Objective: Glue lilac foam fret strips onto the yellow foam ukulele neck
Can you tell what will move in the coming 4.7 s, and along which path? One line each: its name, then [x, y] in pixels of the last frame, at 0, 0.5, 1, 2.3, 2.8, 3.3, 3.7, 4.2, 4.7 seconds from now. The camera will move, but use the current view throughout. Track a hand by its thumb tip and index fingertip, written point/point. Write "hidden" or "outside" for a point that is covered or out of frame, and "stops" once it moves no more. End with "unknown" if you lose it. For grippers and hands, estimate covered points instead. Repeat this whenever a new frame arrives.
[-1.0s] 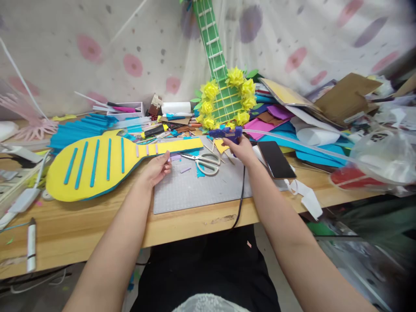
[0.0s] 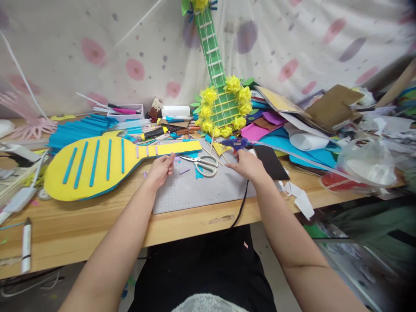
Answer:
lilac foam fret strip: [174, 158] [171, 157] [166, 154] [174, 147] [171, 144] [165, 149] [165, 150] hidden hidden
left hand: [176, 153]/[171, 162] [170, 149]/[173, 159] [165, 148]/[169, 156] [168, 152]/[168, 154] [117, 148]/[125, 152] [127, 145]/[127, 150] [131, 146]/[125, 146] [124, 151]/[119, 150] [123, 149]/[120, 151]
right hand: [227, 164]/[235, 159] [173, 160]/[179, 147] [165, 159]/[171, 144] [175, 149]/[174, 136] [174, 149]/[168, 134] [169, 150]/[156, 138] [167, 152]/[155, 140] stops

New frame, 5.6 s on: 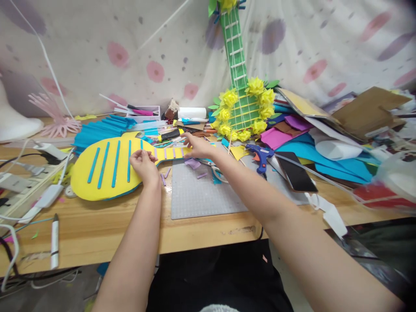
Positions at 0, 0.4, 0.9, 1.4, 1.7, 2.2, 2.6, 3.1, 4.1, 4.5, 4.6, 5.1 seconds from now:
left hand: [144, 150]/[141, 152] [144, 150]/[141, 152] [145, 150]/[141, 151] [145, 152]/[142, 151] [145, 151]/[142, 152] [162, 145]/[160, 145] [183, 149]/[178, 149] [186, 147]/[178, 152] stops
right hand: [186, 157]/[180, 138] [184, 157]/[181, 148] [184, 155]/[182, 149] [185, 155]/[182, 151] [186, 155]/[184, 150] [188, 155]/[186, 147] [190, 157]/[189, 146] [185, 159]/[182, 156] stops

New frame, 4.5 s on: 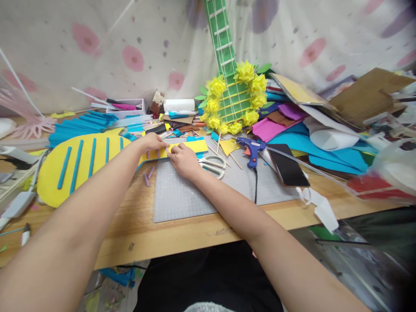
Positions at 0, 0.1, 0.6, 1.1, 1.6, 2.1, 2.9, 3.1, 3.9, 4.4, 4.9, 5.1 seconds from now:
blue hot glue gun: [252, 146] [252, 146] [252, 146] [252, 146] [252, 146] [250, 145] [253, 148] [253, 148] [253, 148] [251, 147] [245, 131] [227, 129]
left hand: [171, 146]/[165, 149] [171, 146]/[164, 149] [170, 146]/[164, 150] [171, 148]/[163, 150] [151, 136]/[145, 143] [147, 144]/[143, 140] [167, 156]/[166, 148] [167, 156]/[165, 148] [168, 153]/[165, 142] [176, 147]/[176, 149] [153, 143]/[152, 143] [163, 148]/[158, 150]
right hand: [171, 158]/[168, 157] [171, 158]/[168, 157] [172, 157]/[168, 155] [173, 158]/[169, 157] [203, 140]/[201, 140] [246, 152]/[256, 148] [181, 165]/[179, 139] [179, 163]/[176, 139] [210, 145]/[212, 137] [248, 155]/[258, 149] [242, 146]/[251, 138] [226, 145]/[231, 137]

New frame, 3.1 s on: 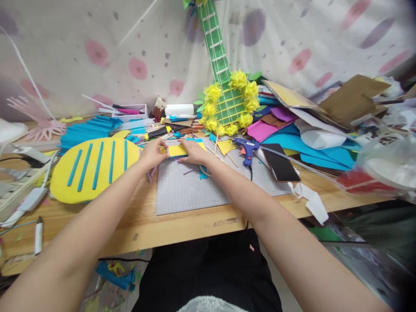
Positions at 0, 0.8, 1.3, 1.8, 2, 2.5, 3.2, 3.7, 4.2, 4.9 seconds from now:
blue hot glue gun: [247, 147] [247, 147] [246, 146] [239, 131] [222, 130] [200, 137] [206, 138] [198, 148] stops
left hand: [169, 155]/[166, 148] [169, 153]/[166, 143] [177, 147]/[177, 149] [156, 143]/[154, 143] [165, 149]/[160, 151] [167, 151]/[164, 152] [170, 145]/[167, 145] [170, 153]/[170, 153] stops
right hand: [179, 162]/[177, 140] [208, 145]/[209, 138] [243, 155]/[253, 148] [237, 145]/[245, 138] [223, 145]/[227, 137] [202, 149]/[200, 139] [203, 144]/[204, 148] [198, 153]/[203, 158] [196, 155]/[200, 159] [195, 156]/[199, 159]

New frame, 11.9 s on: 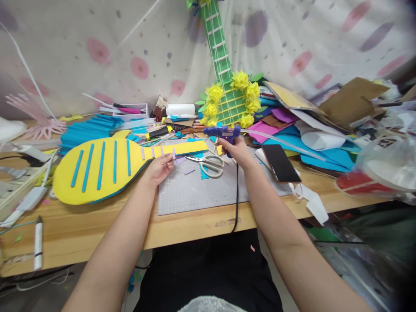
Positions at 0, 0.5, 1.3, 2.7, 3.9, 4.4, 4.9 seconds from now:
blue hot glue gun: [225, 133] [244, 142] [242, 145] stops
left hand: [176, 155]/[174, 155] [174, 150]/[171, 150] [176, 148]/[174, 150] [159, 162]/[157, 142] [158, 163]/[158, 143] stops
right hand: [219, 140]/[220, 144] [237, 146]/[243, 144] [231, 164]/[241, 156] [170, 154]/[168, 144] stops

